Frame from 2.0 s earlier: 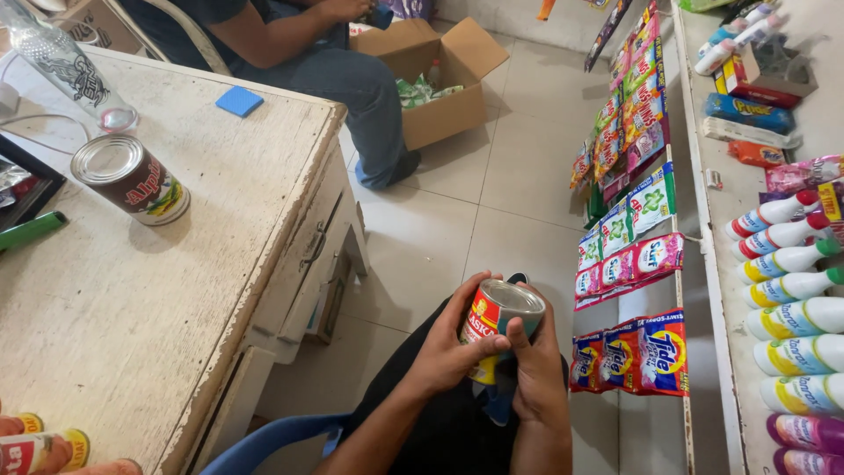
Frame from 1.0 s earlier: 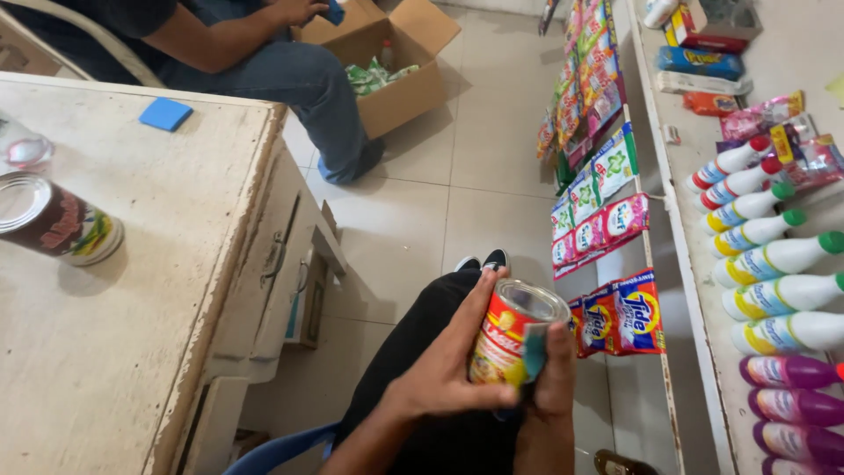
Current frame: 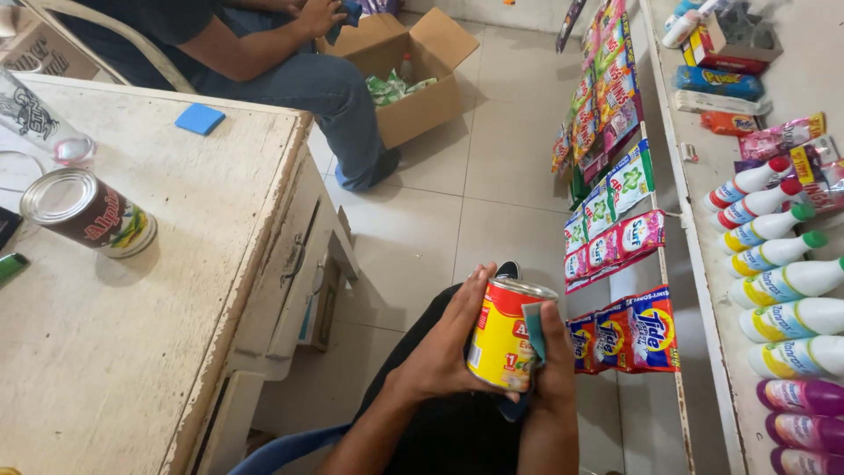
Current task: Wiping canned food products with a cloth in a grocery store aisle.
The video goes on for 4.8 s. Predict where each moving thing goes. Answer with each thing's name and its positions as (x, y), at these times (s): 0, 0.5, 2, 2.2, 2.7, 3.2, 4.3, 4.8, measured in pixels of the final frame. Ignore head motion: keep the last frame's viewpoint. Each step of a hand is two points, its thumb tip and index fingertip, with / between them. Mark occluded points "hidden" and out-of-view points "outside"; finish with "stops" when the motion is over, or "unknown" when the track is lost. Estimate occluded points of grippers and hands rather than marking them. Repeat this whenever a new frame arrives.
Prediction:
yellow and red Alaska milk can: (509, 335) (519, 333) (516, 328) (519, 330) (518, 333) (525, 323) (563, 322) (570, 300)
teal, gray and blue striped cloth: (533, 338) (532, 342) (519, 350) (520, 351) (523, 350) (526, 343) (578, 348) (576, 339)
left hand: (512, 398)/(487, 274) (520, 383)/(503, 280) (499, 327)/(498, 272) (507, 335)/(499, 277) (507, 333)/(498, 278) (515, 344)/(498, 283) (568, 341)/(545, 266) (565, 289)/(560, 248)
right hand: (552, 309)/(520, 304) (552, 307)/(524, 293) (551, 321)/(528, 297) (532, 329)/(530, 294) (531, 323)/(526, 291) (544, 316)/(529, 302) (635, 293)/(597, 289) (640, 318)/(615, 296)

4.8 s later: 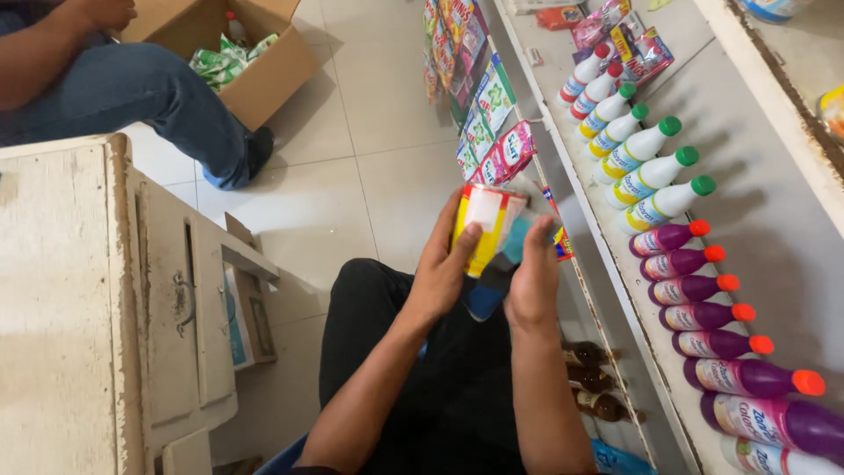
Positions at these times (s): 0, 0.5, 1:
yellow and red Alaska milk can: (487, 230) (516, 188) (557, 180)
teal, gray and blue striped cloth: (504, 261) (548, 293) (558, 310)
left hand: (477, 223)/(461, 184) (489, 174)/(513, 177) (517, 171)/(549, 177)
right hand: (548, 221)/(523, 208) (614, 256)/(546, 250) (618, 272)/(562, 270)

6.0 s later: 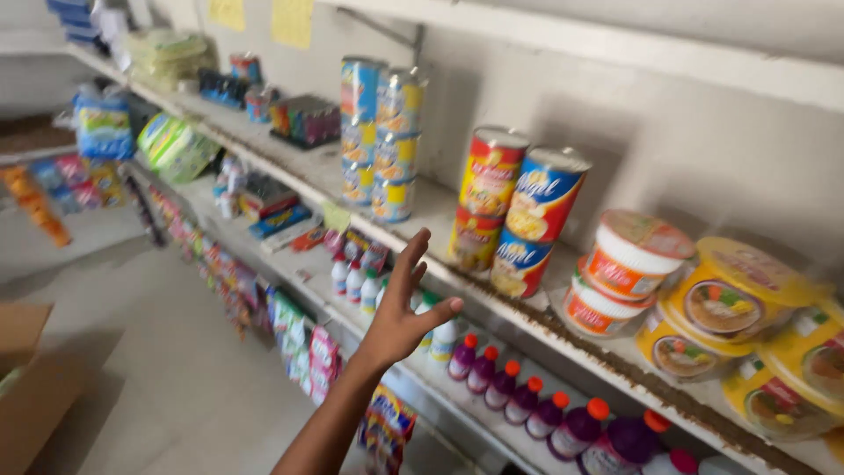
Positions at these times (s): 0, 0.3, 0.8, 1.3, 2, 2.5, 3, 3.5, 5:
brown Alpine milk can: hidden hidden outside outside (277, 457) outside outside outside outside
teal, gray and blue striped cloth: hidden (383, 413) (355, 407) (305, 436) outside outside outside outside outside
left hand: (463, 304)/(426, 235) (341, 421)/(315, 330) (235, 465)/(202, 387) outside/(190, 444) outside outside outside outside outside
right hand: (358, 463)/(363, 443) (373, 368)/(380, 375) (339, 403)/(351, 345) (258, 450)/(288, 378) outside/(306, 423) outside outside outside outside

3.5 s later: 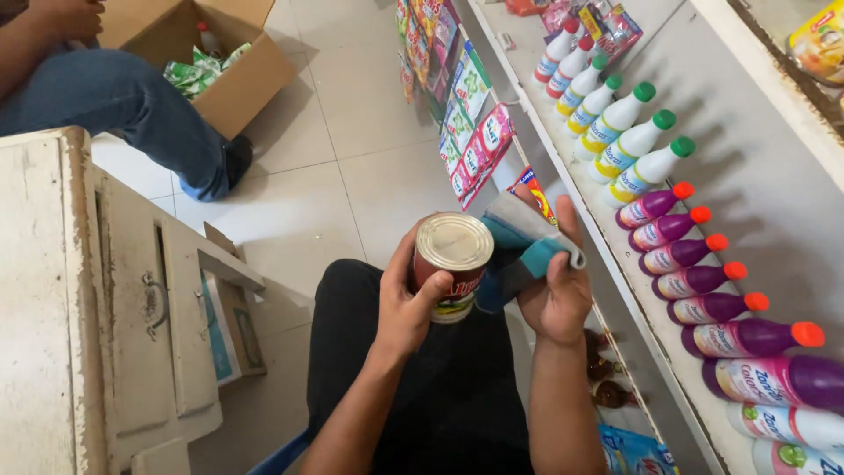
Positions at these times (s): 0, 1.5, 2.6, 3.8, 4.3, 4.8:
brown Alpine milk can: (451, 267) (457, 259) (407, 262) (375, 257) (338, 262) (345, 279)
teal, gray and blue striped cloth: (521, 251) (463, 303) (434, 298) (417, 288) (411, 303) (410, 315)
left hand: (460, 275)/(439, 217) (454, 284)/(441, 226) (396, 274)/(400, 218) (348, 264)/(385, 195) (344, 265)/(379, 195) (332, 281)/(382, 224)
right hand: (560, 259)/(567, 200) (496, 281)/(494, 212) (447, 317)/(458, 229) (395, 297)/(442, 201) (431, 307)/(433, 202) (404, 316)/(430, 232)

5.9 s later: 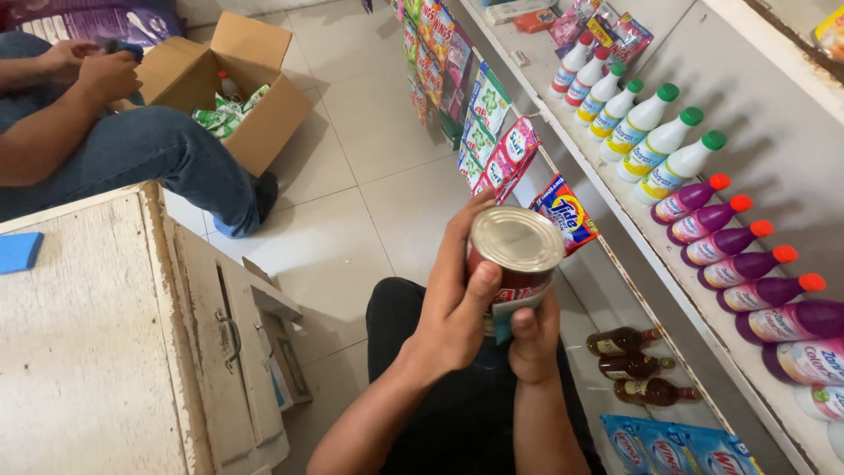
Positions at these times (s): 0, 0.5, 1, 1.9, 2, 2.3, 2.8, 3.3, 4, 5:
teal, gray and blue striped cloth: (512, 314) (521, 296) (513, 308) (512, 296) (512, 298) (509, 306) (504, 316) (510, 318) (525, 276) (523, 306)
left hand: (493, 267)/(493, 200) (486, 272)/(493, 209) (500, 270)/(497, 212) (488, 273)/(494, 207) (489, 278)/(496, 210) (478, 272)/(498, 206) (478, 274)/(499, 209) (481, 264)/(502, 213) (516, 273)/(481, 202) (490, 269)/(496, 204)
right hand: (514, 316)/(520, 253) (526, 294)/(531, 227) (522, 304)/(531, 244) (512, 287)/(536, 213) (512, 295)/(537, 222) (508, 303)/(520, 231) (507, 310)/(514, 242) (510, 304)/(520, 240) (542, 261)/(538, 212) (544, 293)/(541, 232)

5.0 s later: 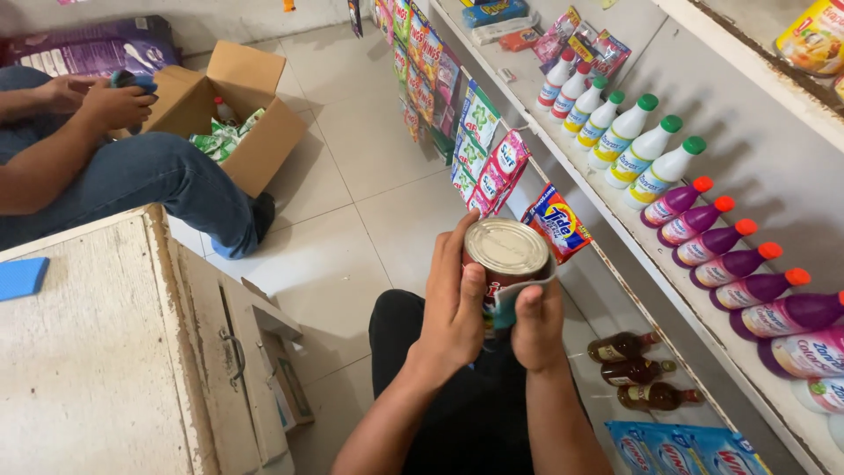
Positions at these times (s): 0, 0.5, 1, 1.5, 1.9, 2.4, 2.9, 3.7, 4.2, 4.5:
teal, gray and blue striped cloth: (512, 303) (523, 305) (525, 303) (518, 303) (519, 301) (527, 302) (528, 303) (530, 307) (525, 305) (515, 315)
left hand: (476, 266)/(480, 205) (511, 289)/(486, 212) (504, 291)/(484, 214) (496, 283)/(480, 210) (493, 284)/(478, 210) (500, 287)/(488, 215) (501, 287)/(492, 218) (499, 286)/(485, 217) (492, 284)/(482, 214) (490, 280)/(481, 215)
right hand: (530, 289)/(525, 232) (531, 306)/(529, 244) (537, 312)/(519, 240) (534, 302)/(516, 236) (533, 300)/(513, 233) (550, 292)/(529, 242) (558, 286)/(514, 249) (561, 290)/(522, 243) (552, 294)/(511, 248) (536, 304)/(509, 248)

